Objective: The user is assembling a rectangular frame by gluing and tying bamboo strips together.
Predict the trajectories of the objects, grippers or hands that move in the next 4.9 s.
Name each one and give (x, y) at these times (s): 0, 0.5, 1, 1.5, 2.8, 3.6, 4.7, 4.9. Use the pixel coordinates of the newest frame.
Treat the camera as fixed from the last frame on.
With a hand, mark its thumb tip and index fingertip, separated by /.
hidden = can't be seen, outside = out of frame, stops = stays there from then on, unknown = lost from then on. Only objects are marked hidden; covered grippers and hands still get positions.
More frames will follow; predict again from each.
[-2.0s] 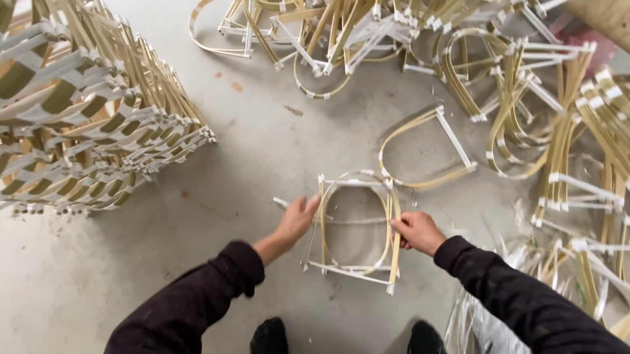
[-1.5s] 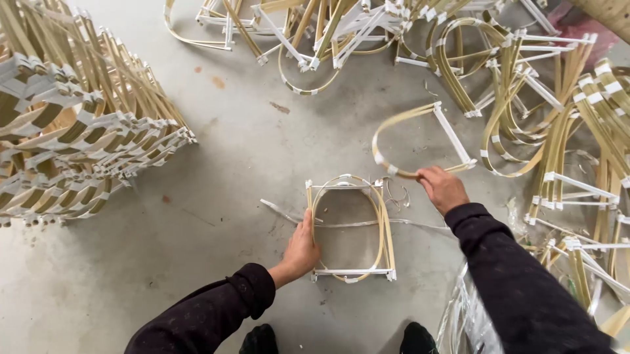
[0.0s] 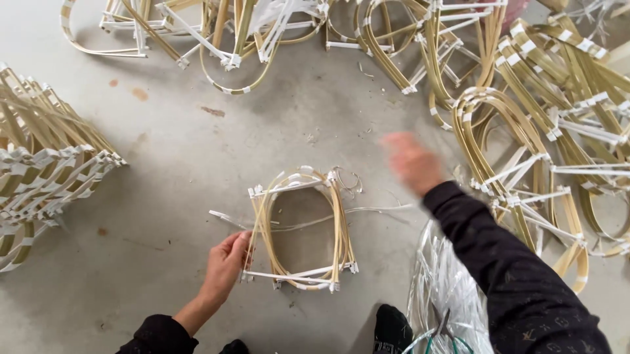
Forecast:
U-shaped bamboo frame with white crossbar: (500, 143) (443, 84) (311, 230) hidden hidden hidden hidden hidden
U-shaped bamboo frame with white crossbar: hidden hidden (515, 144) (474, 94) (294, 232) hidden hidden hidden
U-shaped bamboo frame with white crossbar: hidden hidden hidden hidden (496, 150) (455, 124) (318, 230) (318, 230)
U-shaped bamboo frame with white crossbar: hidden hidden hidden hidden hidden hidden (591, 167) (557, 145)
left hand: (244, 235)/(253, 234) (260, 258)/(257, 241) (259, 240)/(263, 233) (270, 238)/(259, 209) (250, 234)/(255, 222) (264, 246)/(258, 222) (272, 257)/(262, 230) (273, 260)/(261, 236)
right hand: (395, 160)/(391, 146) (455, 152)/(461, 146) (415, 157)/(417, 132) (474, 152)/(483, 144) (370, 210)/(354, 205) (485, 188)/(478, 182) (590, 213)/(596, 209) outside

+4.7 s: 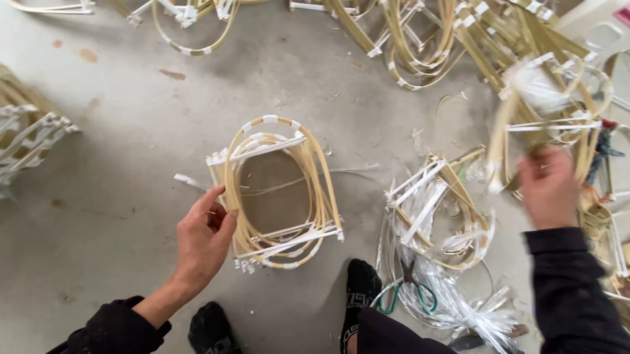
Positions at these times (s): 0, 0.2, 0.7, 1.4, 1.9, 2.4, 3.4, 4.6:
stack of U-shaped bamboo frames: (277, 195) (277, 195) (282, 185) (286, 190) (295, 197) (294, 191) (278, 185) (278, 185)
U-shaped bamboo frame with white crossbar: (527, 123) (496, 95) (278, 184) hidden hidden hidden hidden hidden
clear plastic tie strip: (274, 187) (274, 187) (274, 187) (274, 187) (274, 187) (274, 187) (236, 187) (220, 198)
left hand: (236, 211)/(226, 185) (238, 215)/(225, 193) (220, 207)/(224, 194) (220, 201)/(222, 197) (226, 198)/(259, 198) (227, 184)/(248, 185) (214, 180)/(217, 185) (177, 211)/(184, 205)
right hand: (524, 164)/(530, 161) (567, 132)/(557, 125) (327, 176)/(327, 149) (336, 155)/(322, 154) (331, 183)/(324, 190) (335, 179)/(327, 184) (363, 145)/(356, 143) (277, 186)/(274, 181)

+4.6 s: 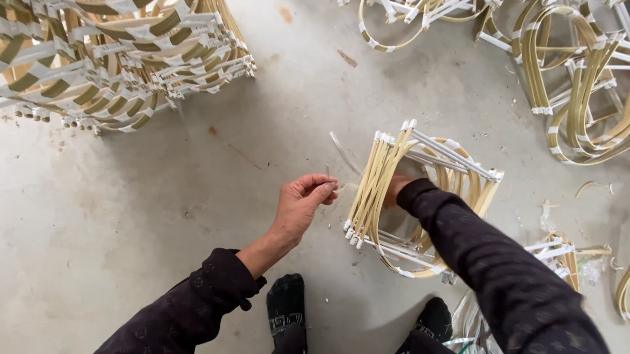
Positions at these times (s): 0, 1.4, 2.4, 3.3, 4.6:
clear plastic tie strip: (345, 186) (420, 196) (429, 197) (415, 195) (429, 192)
left hand: (329, 185)/(335, 182) (389, 192)/(397, 191) (401, 191)/(402, 191) (384, 195)/(389, 191) (391, 183)/(394, 182)
right hand: (380, 197)/(377, 190) (405, 191)/(406, 186) (391, 194)/(390, 197) (390, 186)/(383, 188) (408, 185)/(410, 185)

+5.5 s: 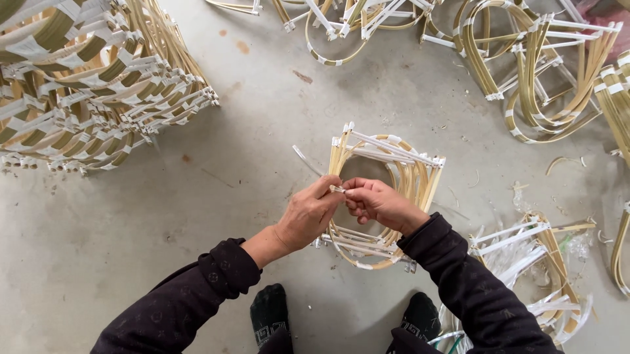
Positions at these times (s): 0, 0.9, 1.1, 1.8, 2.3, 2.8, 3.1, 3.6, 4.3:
left hand: (336, 201)/(343, 198) (330, 183)/(335, 184) (333, 185)/(336, 188) (329, 182)/(333, 182) (333, 180)/(336, 182) (340, 183)/(343, 182) (337, 188)/(335, 181) (335, 181)/(336, 180) (334, 183)/(334, 184)
right hand: (349, 188)/(343, 193) (349, 174)/(349, 178) (349, 180)/(353, 183) (345, 179)/(346, 179) (346, 177)/(340, 176) (340, 186)/(338, 183) (344, 181)/(343, 182) (343, 190)/(343, 184) (347, 179)/(348, 177)

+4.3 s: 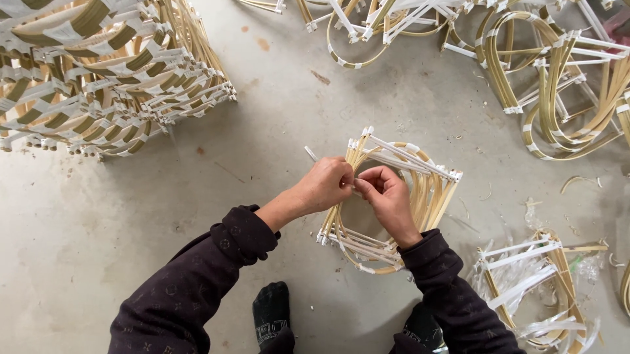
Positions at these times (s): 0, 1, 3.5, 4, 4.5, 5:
right hand: (359, 181)/(360, 180) (360, 185)/(352, 186) (457, 219)/(456, 218) (434, 219)/(437, 219) (435, 227)/(435, 226) (456, 233)/(458, 234)

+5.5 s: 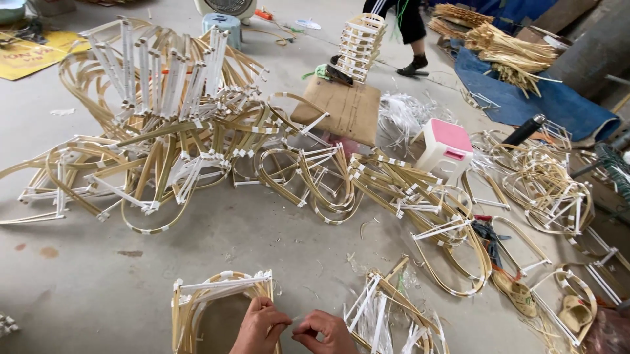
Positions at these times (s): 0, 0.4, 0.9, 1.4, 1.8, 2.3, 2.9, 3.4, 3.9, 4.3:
clear plastic tie strip: (293, 325) (291, 323) (294, 319) (289, 327) (293, 324) (292, 319) (291, 325) (294, 340) (295, 324) (295, 322)
left hand: (282, 327)/(288, 317) (294, 333)/(289, 329) (288, 338)/(292, 336) (286, 332)/(286, 332) (286, 332)/(291, 330) (284, 339)/(284, 334) (282, 335)/(285, 337) (287, 342)/(289, 349) (293, 326)/(291, 326) (293, 324)/(294, 324)
right hand: (297, 338)/(298, 334) (295, 323)/(294, 321) (299, 309)/(298, 301) (297, 336)/(288, 322) (292, 328)/(300, 325) (294, 322)/(298, 333) (301, 315)/(298, 320) (299, 311)/(299, 317) (301, 324)/(298, 322) (287, 334)/(280, 323)

